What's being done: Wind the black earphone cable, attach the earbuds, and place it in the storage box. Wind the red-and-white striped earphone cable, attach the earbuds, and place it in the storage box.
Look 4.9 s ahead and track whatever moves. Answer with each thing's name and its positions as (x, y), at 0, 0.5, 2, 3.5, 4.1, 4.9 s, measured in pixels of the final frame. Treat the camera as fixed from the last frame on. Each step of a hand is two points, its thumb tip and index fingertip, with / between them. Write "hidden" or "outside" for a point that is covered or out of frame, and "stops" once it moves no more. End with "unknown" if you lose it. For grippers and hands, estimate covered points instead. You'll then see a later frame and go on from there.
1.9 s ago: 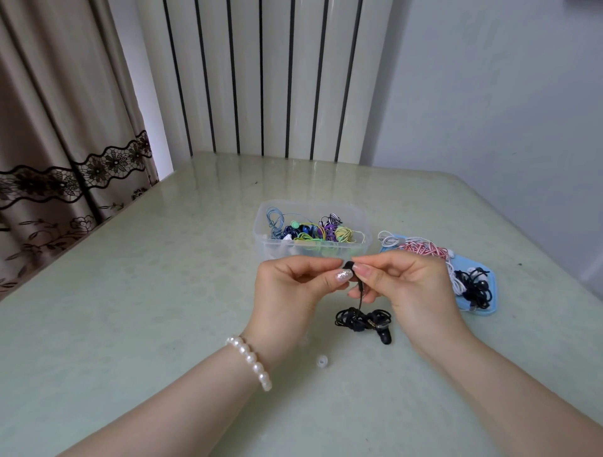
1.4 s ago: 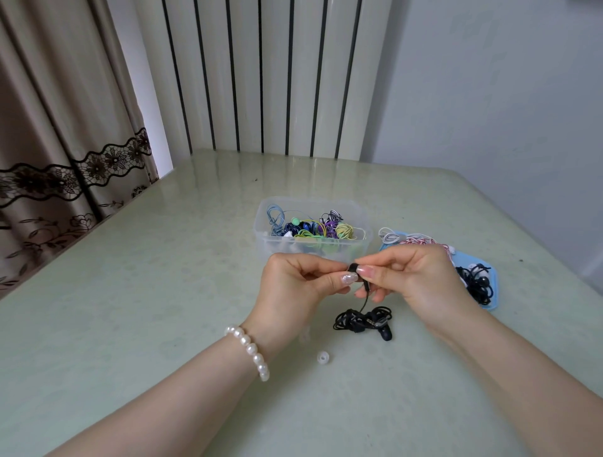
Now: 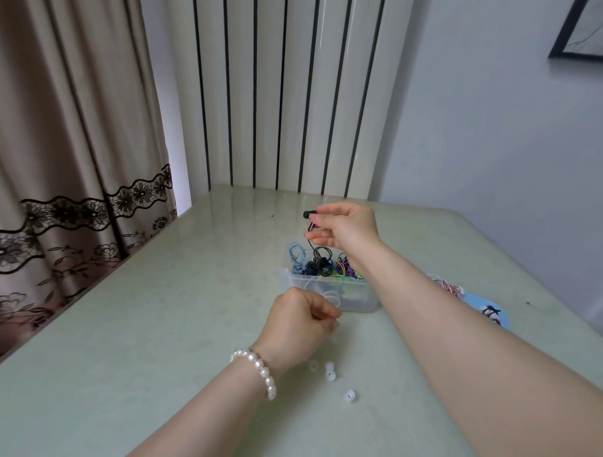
red-and-white striped earphones: (449, 288) (449, 288) (438, 290) (403, 266) (420, 361) (433, 365)
left hand: (337, 319)/(342, 316) (319, 315)/(327, 316) (343, 324)/(348, 318) (344, 281)/(365, 278) (353, 304)/(367, 318) (341, 286)/(351, 308)
right hand: (310, 220)/(314, 214) (301, 227)/(321, 249) (440, 280)/(432, 279) (386, 245)/(395, 230) (392, 341)/(386, 336) (387, 308)/(387, 303)

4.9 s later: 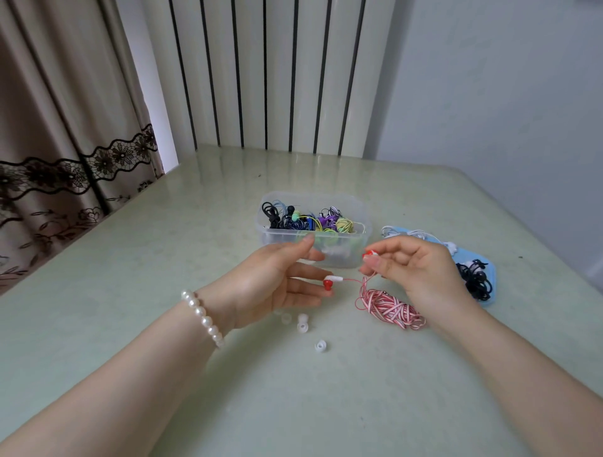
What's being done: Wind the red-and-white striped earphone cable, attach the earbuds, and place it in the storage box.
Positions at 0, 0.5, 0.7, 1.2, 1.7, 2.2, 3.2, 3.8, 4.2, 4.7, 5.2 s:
red-and-white striped earphones: (389, 308) (380, 310) (378, 310) (384, 313) (380, 309) (378, 310) (374, 311) (370, 308) (372, 307) (378, 310) (380, 315)
translucent white ear tip: hidden (310, 294) (310, 294) (337, 265) (341, 272) (341, 271) (345, 272) (349, 262) (351, 258) stops
left hand: (314, 238)/(326, 262) (301, 268)/(305, 268) (314, 286)/(316, 276) (336, 273)/(337, 266) (338, 274)/(343, 274) (339, 276)/(345, 275) (340, 275)/(351, 277) (342, 270)/(354, 268) (345, 270)/(360, 268) (346, 268)/(360, 266) (342, 267)/(357, 264)
right hand: (364, 261)/(364, 255) (354, 272)/(347, 254) (352, 273)/(346, 253) (353, 270)/(349, 260) (349, 271)/(347, 255) (348, 271)/(346, 263) (349, 271)/(348, 266) (352, 262)/(355, 258) stops

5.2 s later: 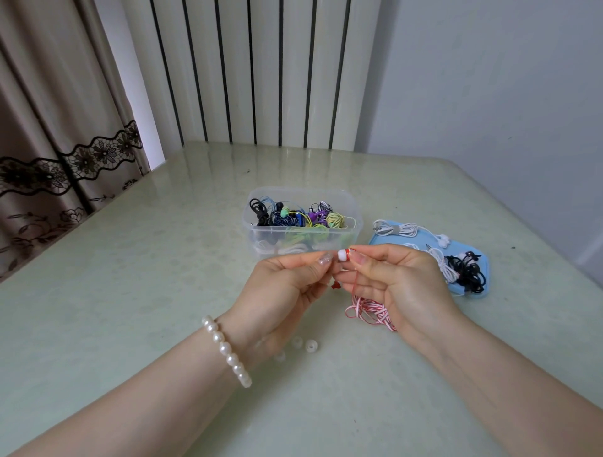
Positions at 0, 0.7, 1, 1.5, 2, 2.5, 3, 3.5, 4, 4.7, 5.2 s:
red-and-white striped earphones: (371, 312) (370, 310) (371, 311) (377, 314) (364, 322) (360, 324) (369, 316) (374, 314) (374, 314) (370, 315) (366, 315)
translucent white ear tip: (342, 255) (336, 263) (340, 263) (337, 264) (328, 309) (328, 309) (328, 309) hidden hidden hidden hidden
translucent white ear tip: hidden hidden hidden hidden hidden (280, 288) (303, 282) (332, 275) (331, 268) (335, 272) (337, 272)
left hand: (331, 264)/(346, 260) (341, 270)/(343, 270) (346, 271)/(347, 268) (329, 270)/(333, 261) (299, 277)/(301, 277) (274, 273)/(278, 268) (280, 279)/(287, 282) (330, 277)/(334, 271) (326, 277)/(332, 265) (329, 276)/(335, 269) (333, 277)/(342, 272)
right hand: (344, 256)/(343, 253) (343, 266)/(333, 264) (341, 267)/(337, 265) (343, 265)/(339, 259) (336, 297)/(334, 305) (319, 284)/(323, 296) (337, 270)/(333, 271) (343, 259)/(336, 253) (339, 264)/(335, 255) (340, 269)/(337, 262) (339, 270)/(336, 264)

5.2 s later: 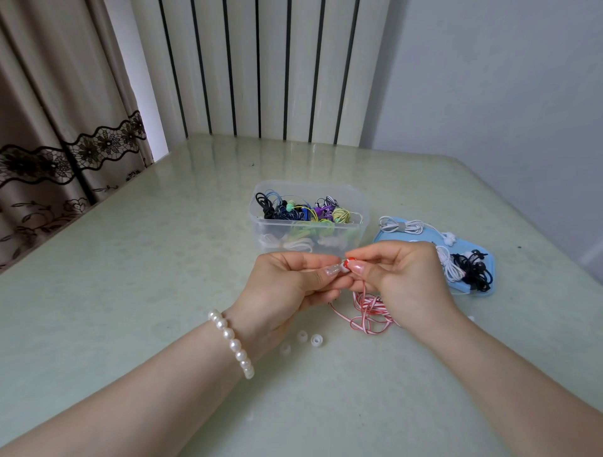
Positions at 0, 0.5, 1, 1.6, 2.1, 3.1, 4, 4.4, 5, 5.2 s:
red-and-white striped earphones: (372, 311) (365, 309) (370, 304) (387, 307) (379, 306) (374, 303) (388, 312) (376, 305) (355, 136) (329, 158)
translucent white ear tip: (344, 267) (344, 265) (352, 253) (356, 251) (346, 255) (345, 254) (336, 259) (334, 273) hidden hidden
left hand: (340, 272)/(348, 267) (343, 273)/(339, 264) (348, 270)/(359, 245) (349, 262)/(353, 230) (346, 263)/(352, 255) (344, 262)/(354, 261) (337, 261)/(336, 256) (335, 270)/(336, 272) (290, 226)/(299, 231) (286, 227)/(293, 232)
right hand: (346, 265)/(344, 259) (343, 261)/(339, 260) (350, 251)/(350, 246) (355, 252)/(353, 245) (347, 264)/(347, 254) (352, 262)/(342, 256) (360, 264)/(352, 259) (366, 312)/(362, 298) (346, 148)/(351, 135) (325, 165)/(328, 157)

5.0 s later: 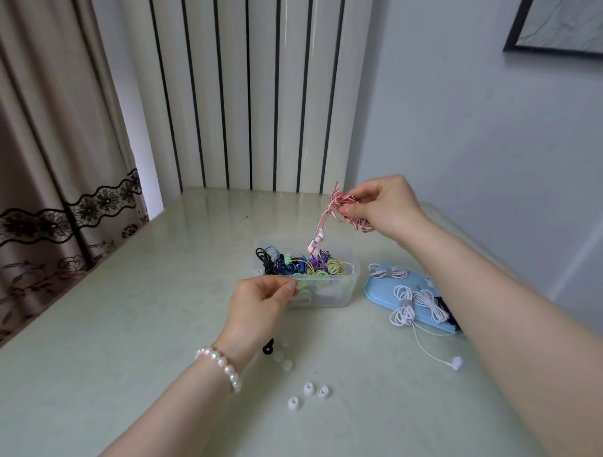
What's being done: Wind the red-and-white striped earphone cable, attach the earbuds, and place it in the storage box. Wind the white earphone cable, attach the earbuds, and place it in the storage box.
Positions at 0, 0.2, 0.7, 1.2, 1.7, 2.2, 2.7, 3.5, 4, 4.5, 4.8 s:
red-and-white striped earphones: (347, 210) (324, 222) (304, 253) (314, 251) stops
white earphones: (403, 306) (403, 306) (403, 306) (403, 306) (414, 311) (381, 280) (382, 291) (387, 363) (379, 355) (371, 355) (371, 358)
left hand: (291, 281)/(300, 285) (287, 281)/(295, 287) (296, 291)/(302, 293) (312, 306)/(318, 306) (312, 307)/(318, 309) (335, 317)/(326, 274) (331, 304)/(344, 303) (308, 284)/(336, 314) (306, 279)/(317, 297) (285, 322)/(287, 318) (287, 334)/(290, 330)
right hand: (337, 211)/(341, 201) (318, 223)/(320, 216) (328, 247)/(315, 253) (394, 261)/(390, 257) (400, 304)/(390, 298) (365, 285)/(375, 268) (362, 295)/(362, 275) (320, 329)/(310, 311) (331, 308)/(326, 305) (336, 303)/(337, 300) (326, 315)/(328, 309)

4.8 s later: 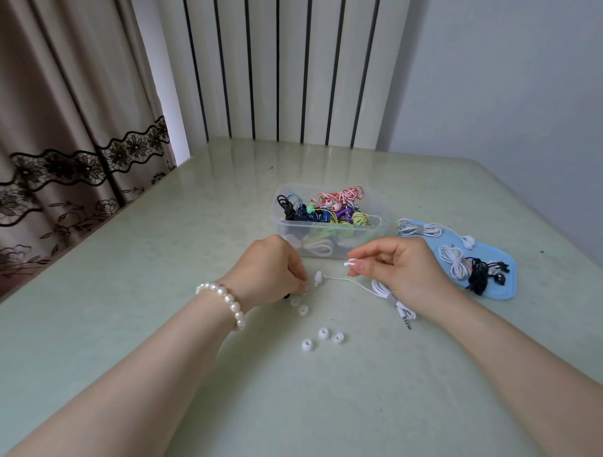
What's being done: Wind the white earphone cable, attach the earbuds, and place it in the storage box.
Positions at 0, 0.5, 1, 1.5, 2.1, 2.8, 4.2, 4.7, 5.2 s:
white earphones: (393, 300) (393, 297) (394, 298) (384, 293) (381, 291) (381, 293) (325, 289) (322, 293) (396, 295)
translucent white ear tip: (303, 289) (339, 252) (341, 256) (342, 259) (344, 261) (348, 261) (324, 298) stops
translucent white ear tip: (295, 302) (295, 302) (295, 302) (295, 302) (295, 302) (295, 302) (295, 302) (295, 299) (335, 265)
left hand: (305, 281)/(308, 278) (337, 257)/(337, 251) (336, 268)/(342, 253) (341, 268)/(345, 257) (340, 269)/(344, 261) (339, 269)/(346, 261) (296, 278)/(307, 276) (299, 299)/(310, 292) (331, 273)/(332, 263)
right hand: (347, 265)/(348, 257) (352, 256)/(346, 245) (354, 254)/(349, 242) (349, 258)/(343, 250) (348, 258)/(344, 254) (353, 259)/(348, 255) (331, 258)/(321, 254) (323, 288)/(314, 283) (361, 248)/(358, 238)

